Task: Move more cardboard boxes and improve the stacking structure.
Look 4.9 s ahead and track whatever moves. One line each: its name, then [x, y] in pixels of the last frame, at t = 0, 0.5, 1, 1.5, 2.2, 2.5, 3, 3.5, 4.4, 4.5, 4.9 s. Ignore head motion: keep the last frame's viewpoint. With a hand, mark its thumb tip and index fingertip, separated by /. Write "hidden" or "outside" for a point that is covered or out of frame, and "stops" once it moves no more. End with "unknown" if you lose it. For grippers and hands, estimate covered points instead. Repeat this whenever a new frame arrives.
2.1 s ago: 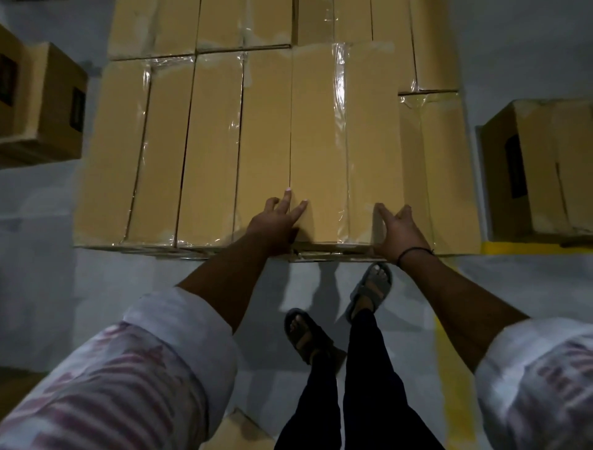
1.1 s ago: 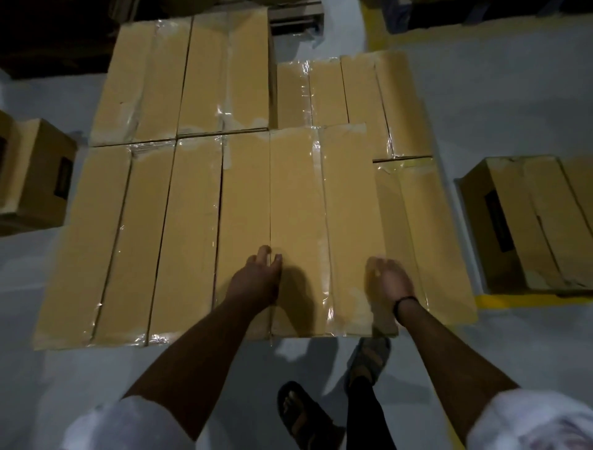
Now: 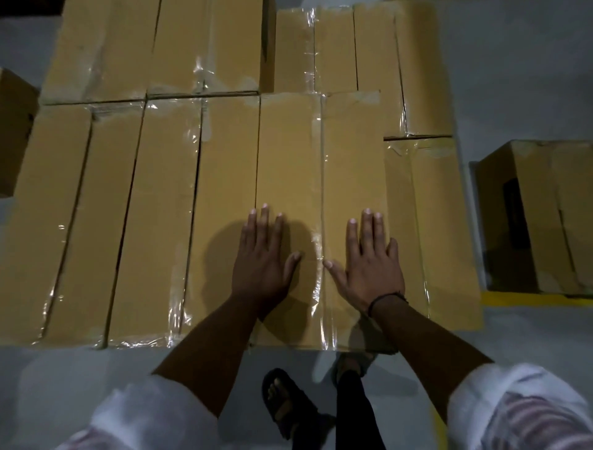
left hand: [298, 251]/[277, 214] [297, 252]/[275, 212] [298, 253]/[275, 213] [296, 254]/[276, 215] [298, 256]/[278, 217] [396, 284]/[354, 248] outside outside outside outside/[584, 216] [570, 226]/[534, 209]
right hand: [331, 256]/[358, 220] [389, 223]/[412, 219] [369, 230]/[393, 218] [334, 256]/[355, 218] [341, 259]/[358, 223] [447, 338]/[465, 290] outside outside outside outside outside

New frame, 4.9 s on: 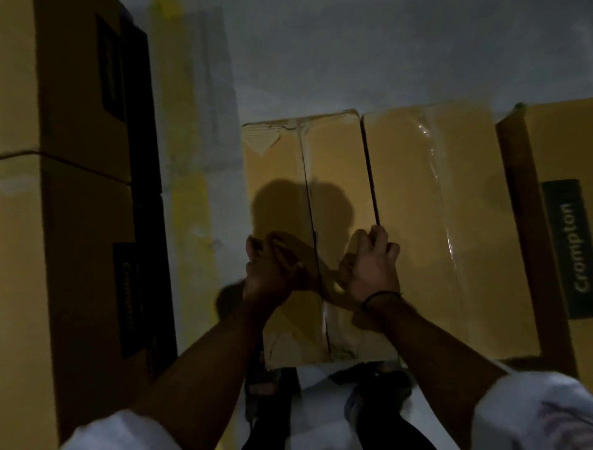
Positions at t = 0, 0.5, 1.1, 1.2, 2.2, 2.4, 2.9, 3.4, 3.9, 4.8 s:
cardboard box with torn corner: [312, 237] [306, 237] [156, 409] outside hidden hidden outside outside outside outside
left hand: [304, 264]/[269, 236] [301, 274]/[268, 236] outside unknown
right hand: [344, 259]/[361, 234] [326, 247]/[347, 222] outside/[191, 307] unknown

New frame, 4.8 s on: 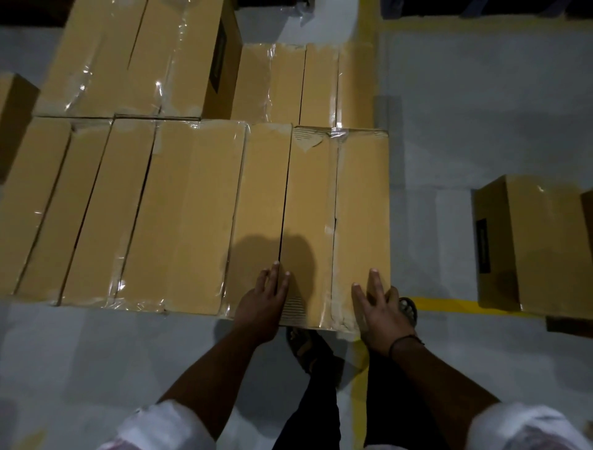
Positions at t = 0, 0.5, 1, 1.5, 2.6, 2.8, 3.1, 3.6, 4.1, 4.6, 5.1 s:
cardboard box with torn corner: [335, 227] [336, 226] [336, 224] [336, 222] [337, 227] [337, 227] [338, 227] [336, 226] [338, 225] [379, 207] [379, 207]
left hand: [278, 317]/[287, 270] [291, 323]/[285, 270] [303, 278]/[286, 239] [305, 242]/[286, 211] [298, 238]/[284, 211] [299, 237]/[284, 211] [304, 239]/[286, 212] [311, 240]/[287, 211] [307, 241]/[285, 212] [325, 274]/[299, 231] [463, 272]/[436, 209]
right hand: [371, 325]/[357, 283] [351, 311]/[376, 261] [349, 276]/[363, 241] [312, 265]/[329, 237] [389, 188]/[388, 199] [394, 187]/[392, 196] [392, 187]/[389, 197] [386, 187]/[389, 197] [355, 214]/[380, 195] [349, 250]/[375, 215] [544, 269]/[577, 233]

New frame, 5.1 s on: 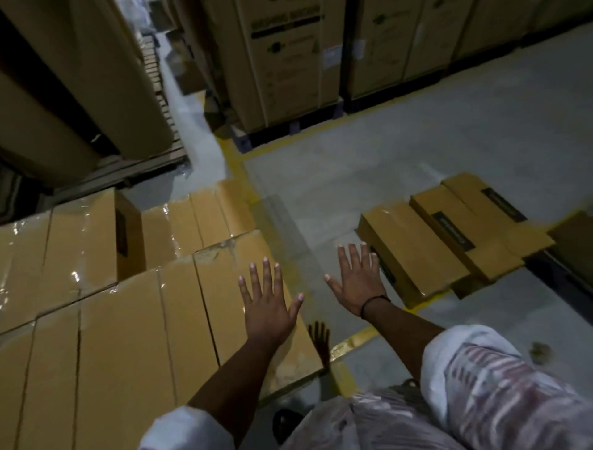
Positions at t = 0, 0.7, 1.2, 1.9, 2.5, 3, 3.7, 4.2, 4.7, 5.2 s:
taped brown cardboard box: [412, 251] [412, 251] [412, 251] [412, 251] [411, 247] [398, 226] [332, 138] [281, 86] [223, 79] [173, 87]
left hand: [300, 295]/[274, 269] [476, 237]/[440, 214] [459, 201]/[432, 185] [439, 213]/[411, 216] [408, 249]/[391, 247] [406, 216]/[380, 222] [336, 100]/[306, 121] [277, 46]/[259, 68] [210, 56]/[190, 66] [158, 67]/[141, 82]
right hand: [328, 273]/[344, 245] [512, 226]/[518, 209] [511, 198]/[524, 188] [456, 211]/[459, 205] [418, 240]/[424, 227] [410, 214]/[407, 205] [335, 109]/[327, 103] [281, 56]/[271, 53] [215, 49]/[205, 46] [154, 56]/[143, 55]

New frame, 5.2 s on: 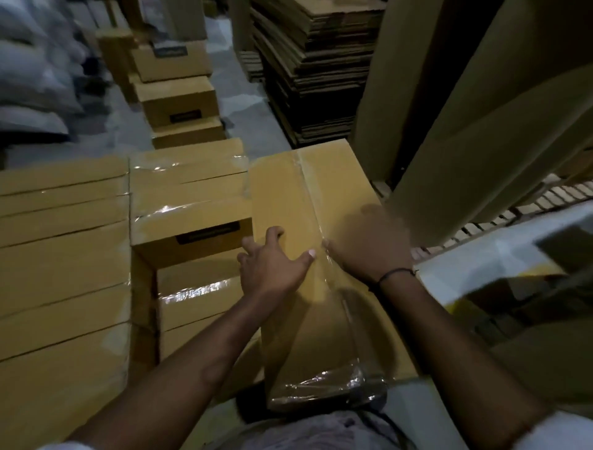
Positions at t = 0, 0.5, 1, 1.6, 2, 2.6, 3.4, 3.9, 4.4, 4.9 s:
taped brown cardboard box: [327, 271] [272, 225] [232, 243] [228, 262] [242, 246] [220, 253] [219, 257] [220, 257] [221, 260] [219, 264]
left hand: [313, 249]/[280, 228] [259, 211]/[219, 213] [220, 235]/[182, 251] [226, 262]/[194, 288] [247, 243]/[226, 268] [231, 249]/[207, 266] [251, 263]/[229, 289] [248, 269]/[227, 290] [174, 323]/[184, 339] [166, 292]/[157, 312]
right hand: [327, 239]/[347, 217] [272, 203]/[273, 182] [232, 221]/[217, 197] [229, 247]/[204, 230] [246, 230]/[222, 224] [227, 236]/[201, 231] [295, 257]/[260, 261] [301, 249]/[267, 263] [200, 242]/[179, 231] [191, 252]/[169, 245]

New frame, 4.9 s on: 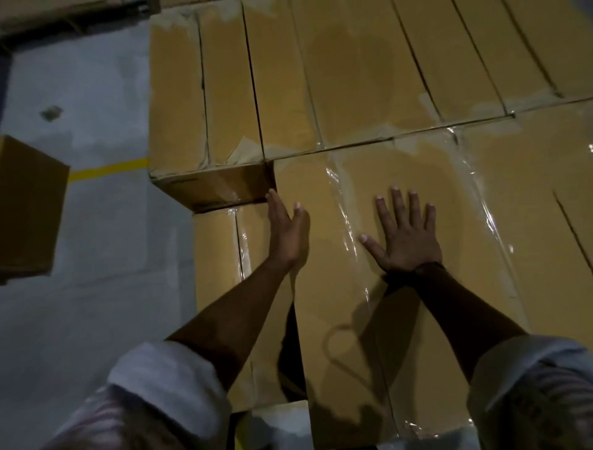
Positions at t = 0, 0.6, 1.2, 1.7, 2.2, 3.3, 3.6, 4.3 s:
taped brown cardboard box: [357, 278] [352, 274] [349, 268] [350, 276] [350, 276] hidden hidden hidden
left hand: [288, 202]/[268, 193] [354, 249]/[335, 208] [449, 386]/[474, 346] [361, 372]/[358, 312] outside outside outside outside
right hand: [363, 235]/[382, 197] [374, 253]/[397, 223] [472, 406]/[456, 379] [420, 364]/[462, 351] outside outside outside outside

